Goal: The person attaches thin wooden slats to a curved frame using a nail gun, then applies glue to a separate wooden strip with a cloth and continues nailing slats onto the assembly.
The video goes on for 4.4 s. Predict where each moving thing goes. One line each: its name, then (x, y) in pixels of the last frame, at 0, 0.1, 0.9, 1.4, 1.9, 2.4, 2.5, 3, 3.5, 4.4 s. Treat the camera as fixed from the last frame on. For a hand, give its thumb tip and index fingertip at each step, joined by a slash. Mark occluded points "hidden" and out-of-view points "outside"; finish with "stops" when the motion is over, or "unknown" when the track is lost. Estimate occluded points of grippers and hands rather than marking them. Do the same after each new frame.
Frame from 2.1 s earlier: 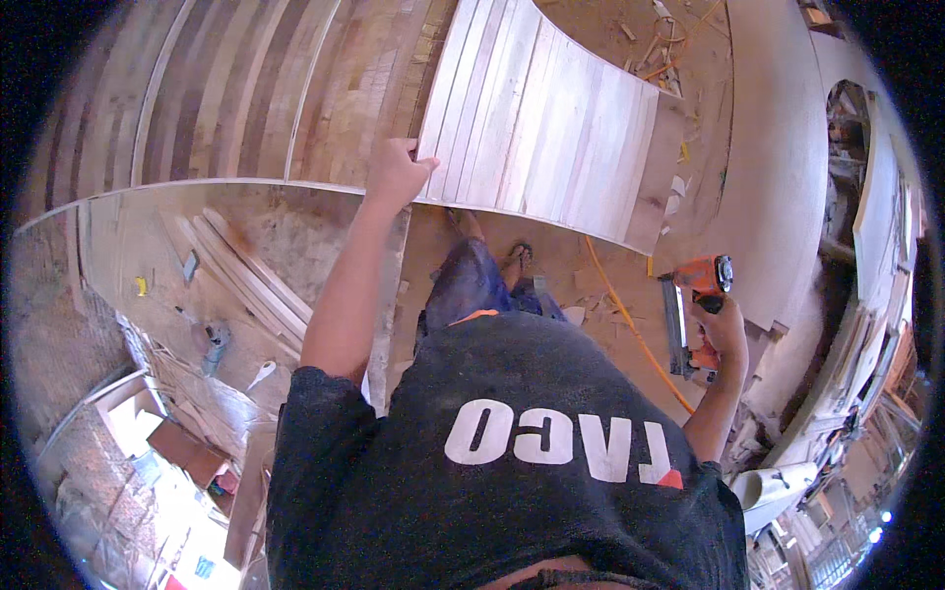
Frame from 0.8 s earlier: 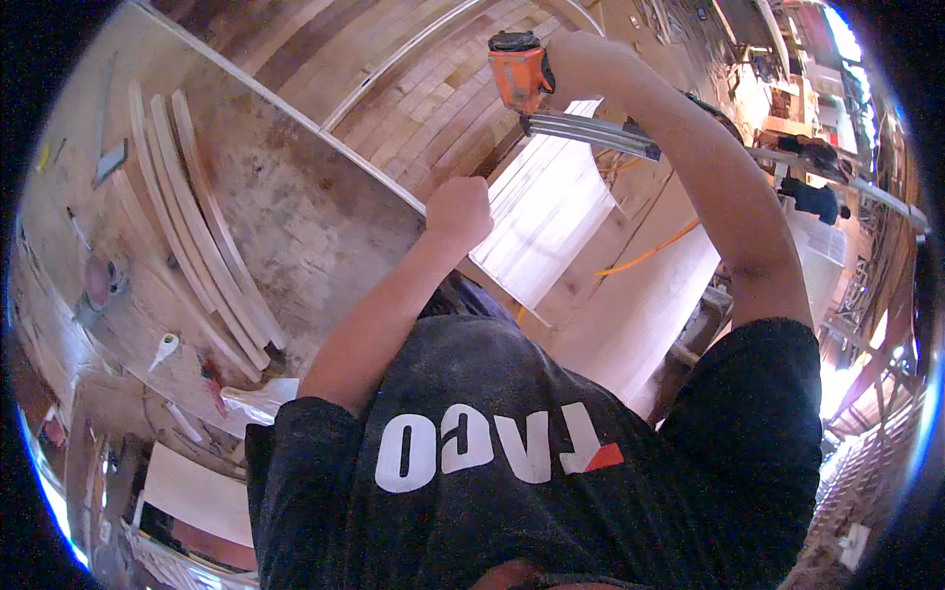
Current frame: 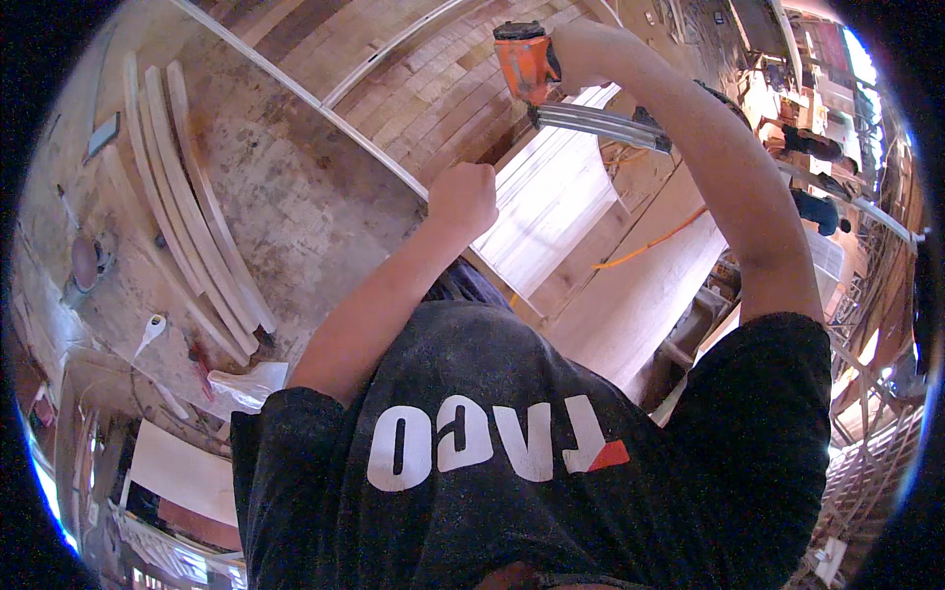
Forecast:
orange pneumatic nail gun: (554, 86) (552, 86) (553, 103) (622, 329) (533, 408) (510, 399) (510, 394) (482, 330) (430, 285) (412, 270)
left hand: (482, 198)/(480, 190) (483, 198)/(480, 192) (493, 197)/(480, 190) (458, 197)/(457, 186) (430, 190)/(429, 161) (443, 200)/(442, 168) (440, 195)/(438, 171) (447, 189)/(438, 174) (468, 173)/(460, 151) (469, 174)/(461, 155)
right hand: (578, 97)/(580, 73) (571, 105)/(573, 76) (569, 123)/(568, 93) (618, 336)/(620, 330) (524, 413)/(528, 410) (501, 408)/(506, 401) (503, 401)/(506, 396) (459, 354)/(465, 332) (417, 299)/(444, 274) (401, 282)/(425, 263)

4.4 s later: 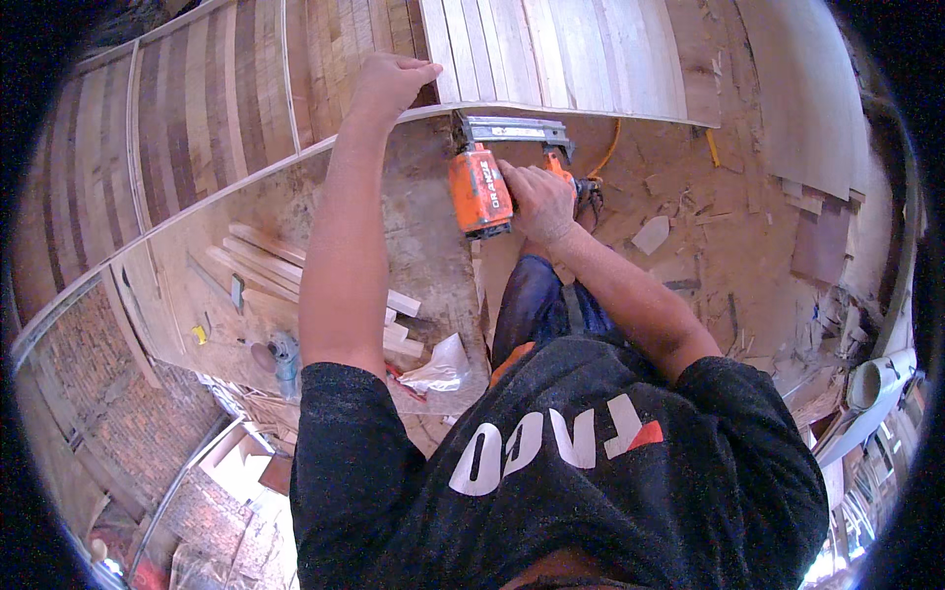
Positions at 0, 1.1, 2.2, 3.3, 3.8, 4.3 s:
orange pneumatic nail gun: (496, 177) (494, 178) (743, 227) outside (403, 42) (403, 52)
left hand: (438, 71)/(427, 68) (441, 70)/(431, 70) (351, 106)/(331, 102) (462, 103)/(379, 146) (470, 99)/(417, 118) (472, 102)/(420, 120)
right hand: (499, 194)/(499, 161) (495, 196)/(493, 161) (744, 230)/(760, 218) outside (399, 45)/(379, 34) (394, 61)/(376, 38)

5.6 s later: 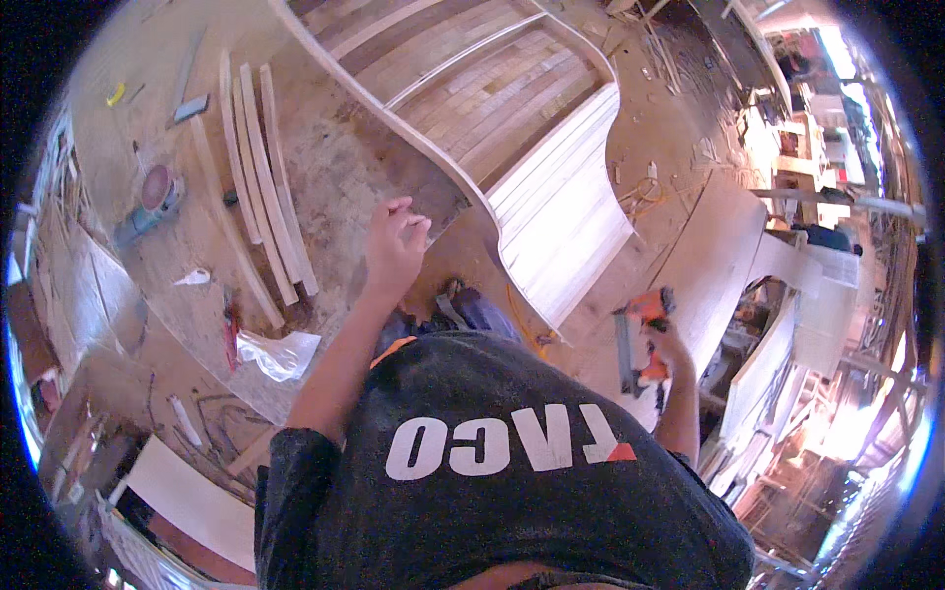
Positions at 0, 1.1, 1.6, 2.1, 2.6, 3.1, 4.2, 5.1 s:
orange pneumatic nail gun: (644, 333) (487, 332) (360, 207) (338, 222) stops
thin pale wooden slat: (266, 177) (266, 177) (266, 177) (256, 174) (177, 452) (204, 524) (217, 430) (212, 441)
white cloth-like glue bag: (279, 353) (279, 353) (279, 353) (279, 353) (279, 353) (280, 330) (306, 417) (300, 422)
left hand: (427, 223)/(421, 218) (365, 408)/(351, 395) (267, 449)/(256, 439) (243, 413)/(231, 404) (177, 440)/(168, 427) (201, 523)/(193, 515) (225, 429)/(223, 427) (227, 440)/(218, 428)
right hand: (644, 330)/(644, 323) (498, 350)/(494, 308) (355, 227)/(355, 191) (294, 237)/(293, 230) (301, 383)/(272, 368) (251, 332)/(255, 302) (245, 432)/(249, 413) (236, 444)/(240, 423)

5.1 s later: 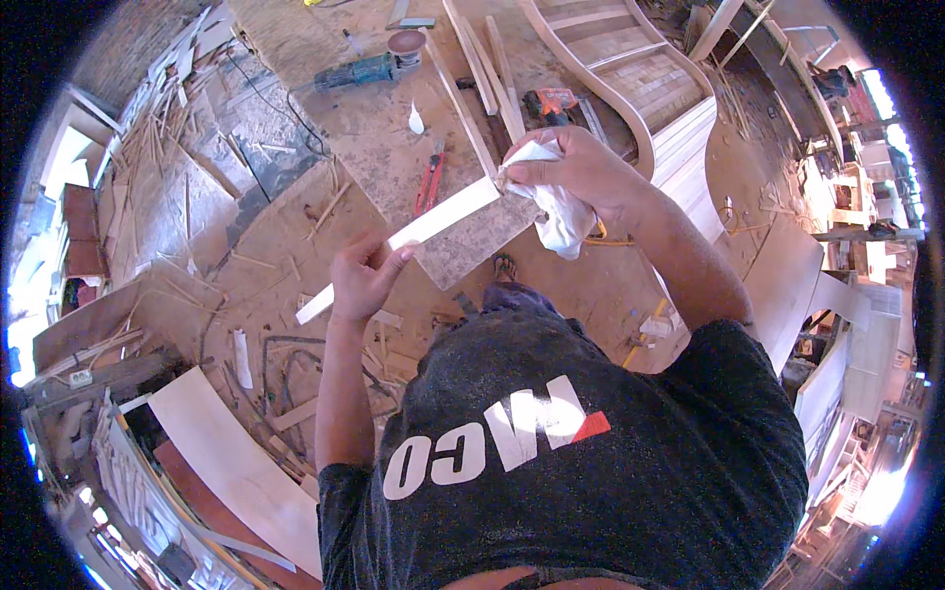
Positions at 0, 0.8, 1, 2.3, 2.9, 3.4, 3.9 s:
thin pale wooden slat: (391, 245) (395, 244) (399, 230) (382, 237) (366, 219) (342, 215) (316, 212)
white cloth-like glue bag: (554, 204) (567, 208) (553, 185) (440, 196) (421, 250) (428, 272) (450, 286)
left hand: (412, 250)/(394, 246) (411, 247)/(398, 252) (399, 235)/(405, 233) (381, 230)/(386, 208) (345, 194)/(352, 174) (288, 173)/(301, 164) (239, 170)/(258, 165)
right hand: (513, 174)/(510, 171) (522, 185)/(521, 175) (521, 150)/(522, 144) (409, 168)/(415, 155) (392, 234)/(394, 222) (395, 272)/(399, 259) (422, 292)/(423, 278)

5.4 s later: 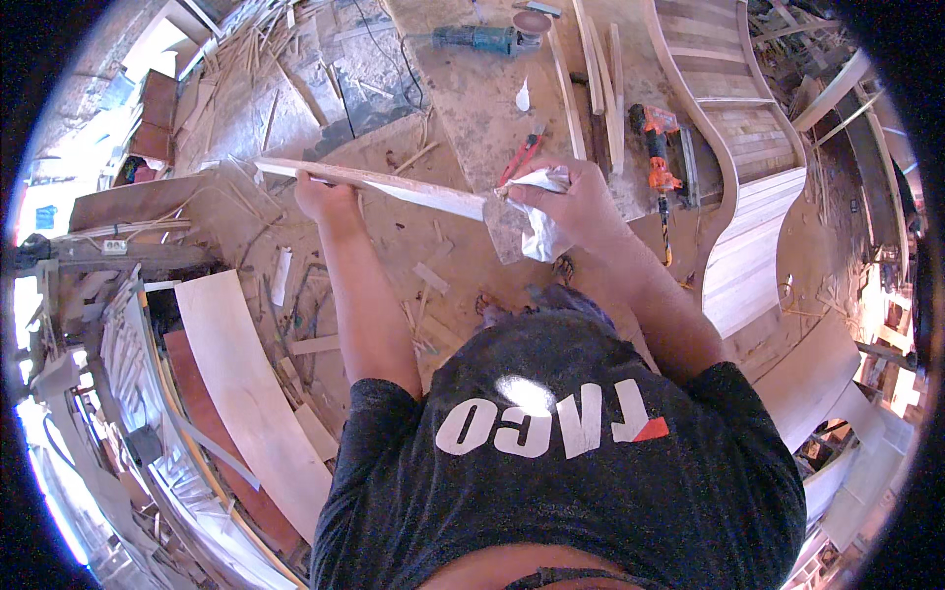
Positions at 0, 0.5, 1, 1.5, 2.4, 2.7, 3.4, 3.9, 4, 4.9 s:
orange pneumatic nail gun: (659, 147) (659, 147) (659, 147) (669, 140) (766, 348) (787, 398) (806, 367) (807, 347) (809, 344) (848, 248)
thin pale wooden slat: (376, 183) (340, 202) (332, 227) (379, 213) (664, 99) (755, 136) (761, 164) (761, 170) (762, 171) (767, 178)
white cloth-like glue bag: (540, 214) (549, 211) (553, 187) (542, 191) (542, 191) hidden hidden hidden hidden hidden
left hand: (300, 169)/(310, 162) (297, 170)/(301, 165) (312, 196)/(304, 187) (384, 176)/(370, 166) (675, 94)/(672, 79) (756, 136)/(757, 124) (770, 162)/(773, 150) (775, 166)/(773, 154) (780, 167)/(776, 156) (788, 168)/(783, 157)
right hand: (515, 196)/(517, 186) (517, 196)/(519, 177) (525, 198)/(516, 182) (643, 167)/(658, 159) (755, 377)/(762, 369) (775, 423)/(783, 419) (802, 393)/(804, 389) (802, 372)/(805, 367) (803, 368)/(807, 363) (847, 251)/(848, 254)

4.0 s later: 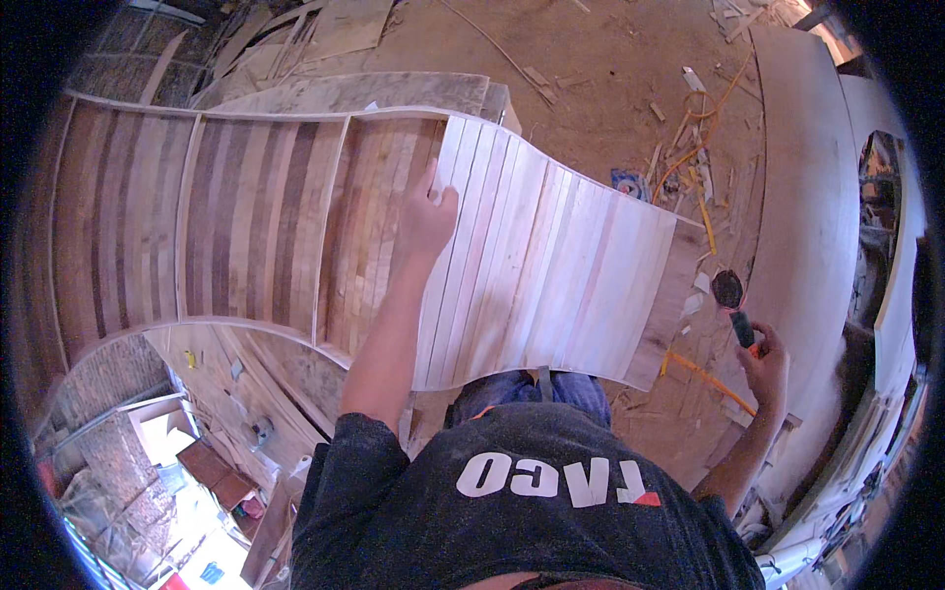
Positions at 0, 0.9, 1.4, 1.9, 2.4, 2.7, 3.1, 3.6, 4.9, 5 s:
orange pneumatic nail gun: (735, 307) (678, 77) (522, 69) (506, 74) (508, 75) (507, 76) (553, 74) (497, 37) (388, 119) (382, 130)
thin pale wooden slat: (436, 246) (448, 244) (450, 237) (449, 235) (450, 233) (450, 236) (442, 236) (440, 241) (458, 227) (459, 229)
left hand: (447, 188)/(435, 166) (461, 154)/(444, 142) (461, 154)/(446, 143) (464, 159)/(448, 144) (463, 159)/(449, 143) (462, 158)/(448, 143) (453, 169)/(432, 155) (449, 231)/(437, 228) (461, 227)/(452, 219) (462, 226)/(452, 221)
right hand: (744, 352)/(753, 328) (683, 82)/(694, 70) (518, 83)/(535, 72) (506, 92)/(529, 77) (509, 91)/(528, 76) (506, 92)/(527, 77) (545, 82)/(565, 78) (499, 45)/(513, 27) (417, 102)/(422, 83) (413, 112)/(415, 91)

